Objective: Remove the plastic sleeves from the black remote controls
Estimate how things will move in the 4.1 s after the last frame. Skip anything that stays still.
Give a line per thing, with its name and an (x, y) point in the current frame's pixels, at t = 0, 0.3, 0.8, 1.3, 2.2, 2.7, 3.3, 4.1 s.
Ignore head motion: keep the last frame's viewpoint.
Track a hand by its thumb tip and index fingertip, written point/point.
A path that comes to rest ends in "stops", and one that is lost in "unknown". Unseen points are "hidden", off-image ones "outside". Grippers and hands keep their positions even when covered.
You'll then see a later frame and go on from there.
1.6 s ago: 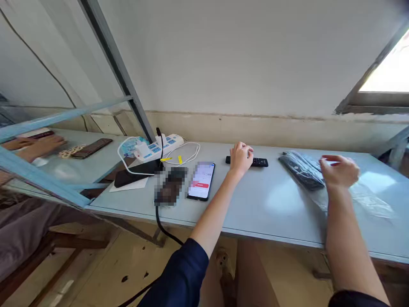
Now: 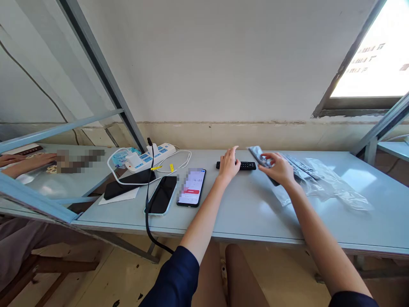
black remote control: (265, 165) (239, 175) (238, 172) (240, 173) stops
clear plastic sleeve: (268, 171) (245, 176) (246, 173) (248, 173) (252, 174) (249, 174) stops
left hand: (234, 161)/(239, 148) (232, 155)/(238, 149) (238, 165)/(244, 168) (240, 166)/(246, 169) stops
right hand: (258, 166)/(259, 157) (242, 182)/(235, 173) (241, 178)/(238, 174) (240, 177)/(239, 173) (242, 177)/(240, 175) (244, 178)/(241, 175) (242, 178)/(241, 174) (241, 175)/(243, 173)

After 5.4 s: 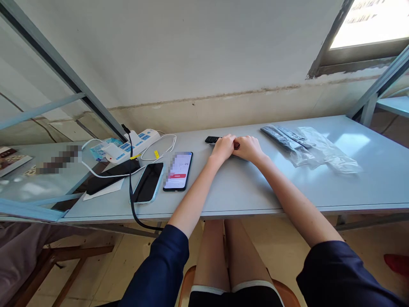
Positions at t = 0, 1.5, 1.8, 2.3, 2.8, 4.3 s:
black remote control: (228, 147) (230, 150) (229, 149) (235, 149) (234, 149) (225, 137)
clear plastic sleeve: (235, 147) (237, 149) (236, 149) (241, 149) (240, 149) (231, 134)
left hand: (231, 141)/(235, 145) (229, 142)/(227, 137) (230, 143)/(227, 138) (230, 137)/(233, 136) (229, 140)/(234, 143) (239, 138)/(236, 128)
right hand: (232, 149)/(234, 149) (235, 156)/(234, 147) (234, 156)/(233, 148) (237, 158)/(237, 148) (239, 157)/(238, 148) (267, 116)/(254, 124)

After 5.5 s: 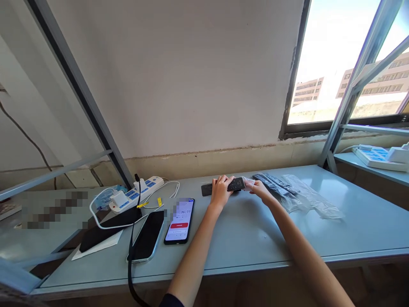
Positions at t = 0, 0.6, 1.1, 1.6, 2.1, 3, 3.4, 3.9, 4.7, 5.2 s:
black remote control: (223, 186) (224, 184) (244, 176) (232, 190) (229, 195) stops
clear plastic sleeve: (228, 185) (229, 183) (233, 178) (211, 171) (217, 176) (224, 183) (224, 178) (240, 178) (236, 180) (264, 161)
left hand: (230, 190)/(236, 179) (225, 189)/(230, 179) (219, 183)/(222, 178) (206, 180)/(209, 184) (211, 187)/(213, 191) (214, 191)/(217, 190) (212, 186)/(216, 185) (235, 189)/(229, 181) (228, 180)/(225, 182) (211, 176)/(214, 175)
right hand: (238, 179)/(242, 188) (239, 179)/(242, 182) (261, 166)/(255, 174) (244, 176)/(242, 180) (235, 189)/(239, 191) (231, 199)/(231, 187) (231, 192)/(233, 185) (242, 172)/(240, 175) (238, 179)/(239, 181) (282, 169)/(279, 170)

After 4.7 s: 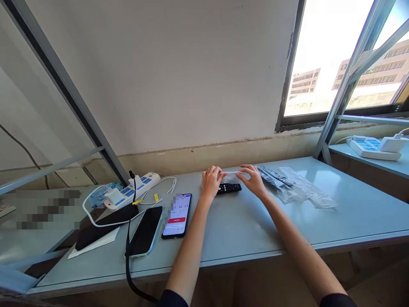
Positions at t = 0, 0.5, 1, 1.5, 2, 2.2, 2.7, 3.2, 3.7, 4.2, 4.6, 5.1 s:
clear plastic sleeve: (232, 173) (260, 153) (292, 174) (305, 179) (304, 185) (304, 186) (303, 183) (306, 183) (308, 187) stops
left hand: (224, 173)/(222, 176) (207, 170)/(210, 170) (212, 173)/(214, 171) (212, 174)/(215, 171) (211, 174)/(215, 173) (212, 174)/(217, 174) (209, 175)/(214, 175) (210, 173)/(214, 173) (227, 187)/(219, 178) (236, 187)/(225, 178) (232, 184)/(223, 176) (226, 181)/(226, 174)
right hand: (234, 172)/(236, 174) (278, 161)/(274, 162) (307, 175)/(328, 173) (320, 179)/(336, 167) (296, 174)/(294, 173) (290, 176)/(290, 183) (292, 177)/(292, 180) (300, 179)/(299, 177) (268, 173)/(266, 171) (264, 176)/(263, 174) (265, 177)/(265, 177) (263, 184)/(264, 179)

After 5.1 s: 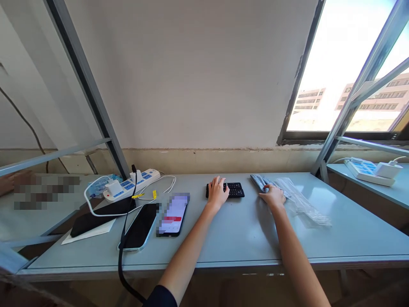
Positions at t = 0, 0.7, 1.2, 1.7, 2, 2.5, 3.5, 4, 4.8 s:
black remote control: (265, 187) (252, 174) (235, 184) (217, 185) (216, 186) (220, 188) (220, 186) (220, 183) (225, 182)
clear plastic sleeve: (267, 190) (257, 177) (239, 183) (223, 183) (223, 183) (226, 187) (226, 186) (225, 183) (224, 182)
left hand: (225, 187)/(226, 180) (227, 188)/(227, 173) (228, 191)/(234, 181) (216, 188)/(224, 177) (218, 188)/(224, 180) (235, 193)/(229, 183) (232, 189)/(229, 182) (227, 188)/(225, 179) (219, 188)/(219, 181)
right hand: (260, 194)/(261, 189) (248, 177)/(252, 177) (245, 183)/(245, 179) (253, 177)/(247, 174) (246, 178)/(242, 179) (240, 184)/(241, 190) (235, 185)/(236, 189) (235, 184)/(236, 187) (240, 180)/(241, 186)

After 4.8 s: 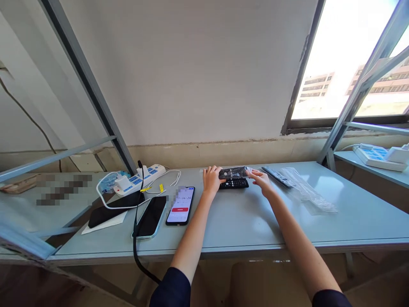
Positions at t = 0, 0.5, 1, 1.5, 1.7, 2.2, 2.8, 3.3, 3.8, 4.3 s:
black remote control: (229, 173) (234, 170) (241, 171) (249, 183) (235, 187) (229, 190) stops
clear plastic sleeve: (228, 173) (229, 170) (231, 173) (211, 158) (215, 158) (212, 158) (213, 162) (219, 162) stops
left hand: (223, 180)/(223, 172) (222, 179)/(221, 172) (227, 179)/(225, 175) (211, 167)/(216, 176) (212, 170)/(215, 176) (208, 171)/(209, 172) (209, 173)/(210, 175) (213, 174)/(215, 177) stops
right hand: (243, 170)/(245, 176) (251, 166)/(251, 170) (257, 164)/(256, 170) (259, 167)/(254, 170) (245, 172)/(241, 172) (239, 186)/(244, 183) (237, 190)/(246, 187) (236, 190)/(246, 187) (240, 186)/(249, 185) (242, 190)/(251, 185)

